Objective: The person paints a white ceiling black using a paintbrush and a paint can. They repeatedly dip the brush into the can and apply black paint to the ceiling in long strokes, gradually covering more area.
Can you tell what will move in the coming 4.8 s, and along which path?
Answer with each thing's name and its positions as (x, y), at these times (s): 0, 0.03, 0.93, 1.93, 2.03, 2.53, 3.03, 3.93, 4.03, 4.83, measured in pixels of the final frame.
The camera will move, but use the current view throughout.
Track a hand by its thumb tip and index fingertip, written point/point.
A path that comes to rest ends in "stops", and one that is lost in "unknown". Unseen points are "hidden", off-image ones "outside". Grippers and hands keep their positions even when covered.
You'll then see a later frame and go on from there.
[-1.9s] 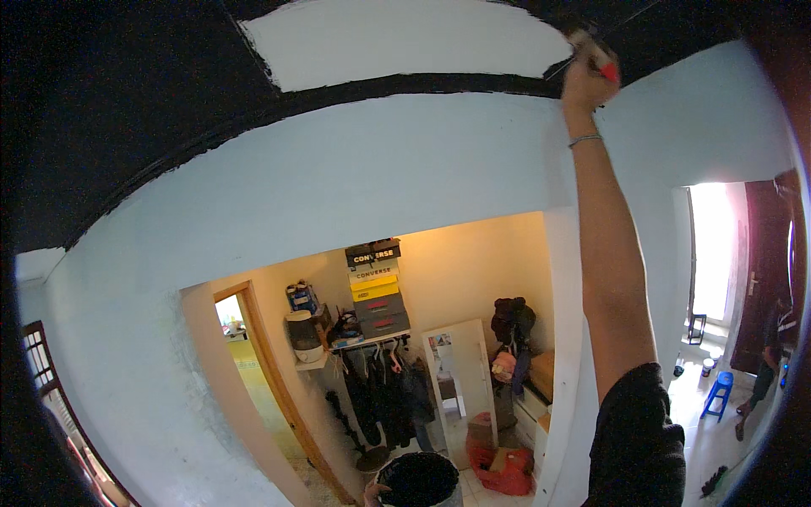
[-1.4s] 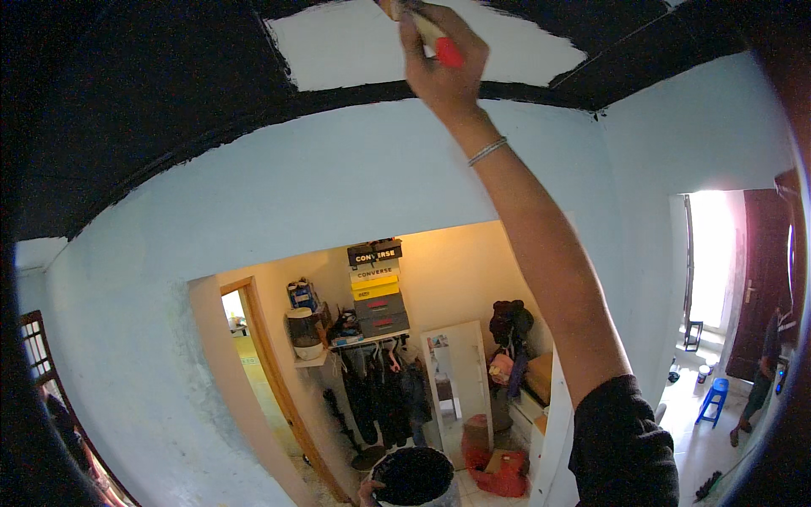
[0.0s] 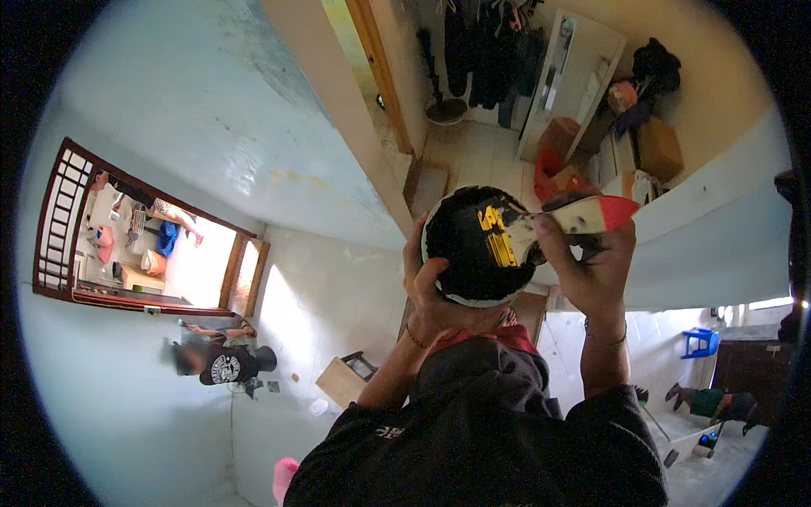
paintbrush with red-tipped handle: (539, 228) (531, 227) (476, 219) (525, 237) (504, 239) (480, 240) (560, 243) (633, 274) (642, 274) (673, 364)
white can of black paint: (476, 247) (474, 245) (453, 244) (469, 244) (468, 243) (464, 248) (477, 246) (554, 239) (568, 242) (625, 312)
left hand: (508, 292)/(446, 257) (505, 292)/(444, 256) (491, 284)/(432, 252) (499, 284)/(441, 251) (499, 287)/(443, 253) (493, 290)/(440, 260) (511, 287)/(452, 254) (567, 287)/(535, 234) (574, 290)/(545, 236) (605, 353)/(624, 269)
right hand: (541, 217)/(550, 210) (524, 221)/(535, 214) (458, 232)/(473, 219) (515, 243)/(527, 226) (492, 246)/(506, 235) (463, 255)/(477, 236) (565, 245)/(580, 225) (627, 268)/(636, 261) (642, 271)/(646, 267) (662, 360)/(675, 354)

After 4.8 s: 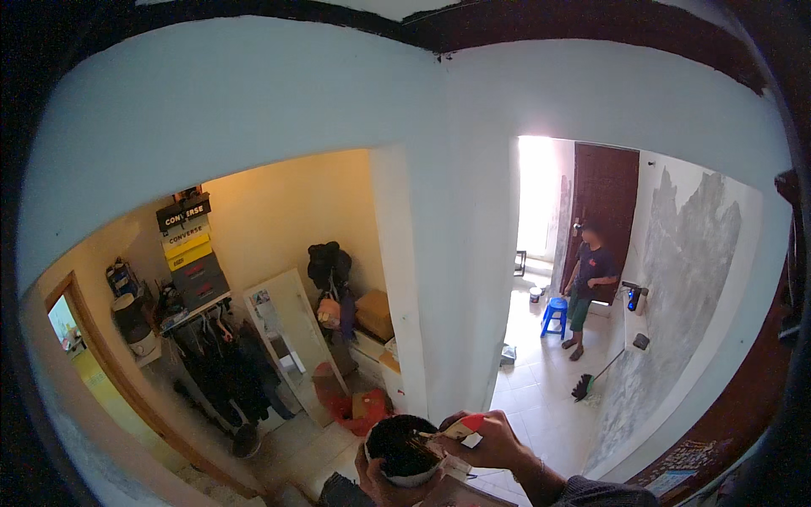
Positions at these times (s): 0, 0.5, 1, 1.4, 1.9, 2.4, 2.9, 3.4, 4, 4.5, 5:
paintbrush with red-tipped handle: (446, 433) (453, 429) (442, 436) (431, 436) (438, 419) (425, 369) (411, 362) (394, 302) (393, 3) (438, 28) (364, 10)
white can of black paint: (404, 451) (410, 452) (402, 457) (389, 459) (378, 452) (360, 417) (354, 406) (344, 394) (338, 326) (318, 361) (313, 396)
left hand: (435, 474)/(368, 442) (441, 465)/(382, 430) (436, 468)/(375, 441) (425, 473)/(360, 456) (415, 466)/(354, 453) (401, 439)/(330, 416) (390, 432)/(319, 411) (380, 409)/(298, 378) (368, 340)/(291, 320) (349, 372)/(274, 367) (343, 407)/(259, 399)
right hand: (435, 443)/(439, 430) (446, 435)/(451, 424) (435, 444)/(436, 429) (429, 434)/(434, 425) (450, 426)/(450, 408) (447, 369)/(450, 354) (415, 365)/(421, 356) (393, 317)/(399, 297) (388, 9)/(398, 3) (434, 25)/(436, 29) (364, 2)/(370, 2)

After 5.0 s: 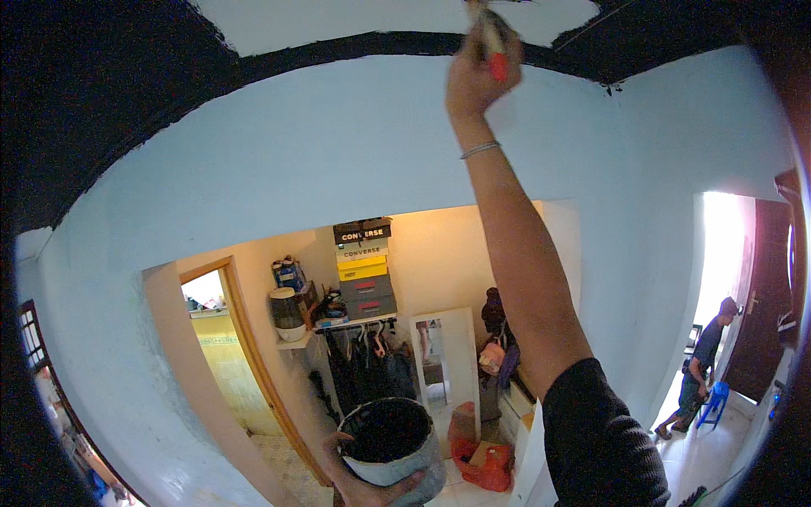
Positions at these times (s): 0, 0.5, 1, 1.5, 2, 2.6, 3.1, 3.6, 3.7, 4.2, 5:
paintbrush with red-tipped handle: (488, 30) (468, 22) (498, 10) (590, 31) (422, 10) (401, 13) (536, 22) (557, 32) (595, 43) (591, 52) (570, 44)
white can of black paint: (393, 449) (395, 449) (392, 452) (405, 456) (400, 459) (387, 463) (391, 463) (401, 457) (406, 453) (424, 453) (440, 446)
left hand: (416, 471)/(338, 429) (406, 470)/(364, 435) (415, 476)/(361, 434) (425, 479)/(365, 435) (419, 483)/(356, 440) (410, 488)/(351, 441) (415, 488)/(356, 441) (417, 485)/(353, 439) (416, 484)/(351, 439) (430, 480)/(362, 437) (465, 470)/(398, 432)
right hand: (482, 21)/(491, 21) (456, 25)/(464, 11) (489, 9)/(501, 1) (578, 18)/(592, 19) (422, 8)/outside (393, 10)/outside (524, 16)/(537, 18) (552, 32)/(561, 29) (588, 39)/(595, 41) (577, 34)/(584, 39) (555, 36)/(559, 31)

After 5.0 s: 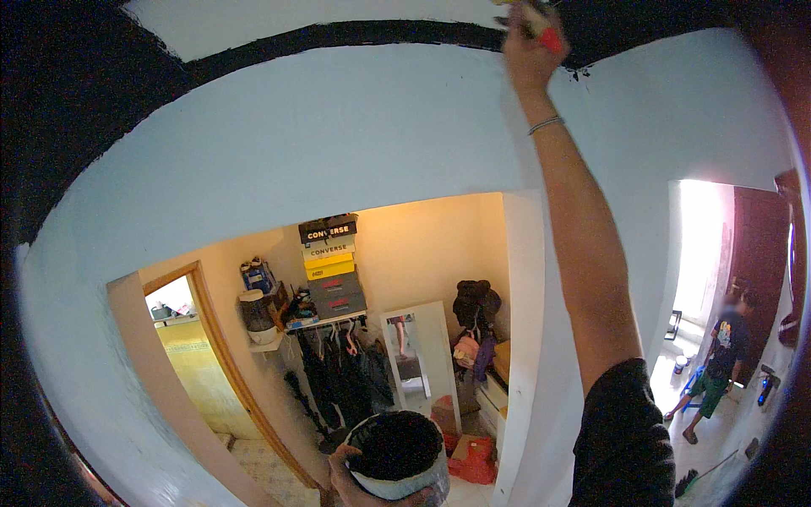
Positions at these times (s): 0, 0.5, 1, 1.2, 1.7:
paintbrush with red-tipped handle: (530, 16) (544, 17) (514, 21) (570, 28) (525, 96)
left hand: (425, 484)/(351, 444) (414, 483)/(343, 442) (406, 479)/(357, 446) (413, 478)/(389, 449) (439, 482)/(367, 463)
right hand: (512, 9)/(516, 3) (536, 9)/(541, 10) (505, 18)/(516, 18) (563, 14)/(565, 20) (515, 100)/(517, 89)

